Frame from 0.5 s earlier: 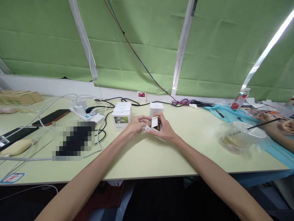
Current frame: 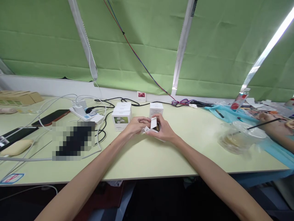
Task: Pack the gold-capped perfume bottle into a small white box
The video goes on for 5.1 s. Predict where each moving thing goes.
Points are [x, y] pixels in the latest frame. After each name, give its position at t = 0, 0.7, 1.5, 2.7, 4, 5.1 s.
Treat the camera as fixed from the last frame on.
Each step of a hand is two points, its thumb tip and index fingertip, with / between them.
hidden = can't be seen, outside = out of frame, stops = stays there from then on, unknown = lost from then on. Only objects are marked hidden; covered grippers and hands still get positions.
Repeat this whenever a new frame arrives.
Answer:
left hand: [150, 127]/[151, 123] [154, 119]/[151, 120] [154, 118]/[152, 114] [153, 122]/[155, 116] [154, 123]/[150, 112] [155, 120]/[153, 117]
right hand: [146, 134]/[152, 120] [148, 129]/[156, 116] [152, 125]/[161, 113] [151, 126]/[158, 111] stops

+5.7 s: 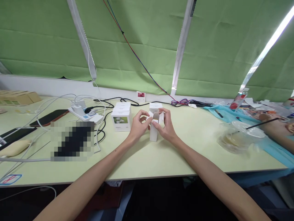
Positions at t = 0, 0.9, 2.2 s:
left hand: [154, 118]/[148, 117] [156, 118]/[151, 118] [156, 119]/[158, 123]

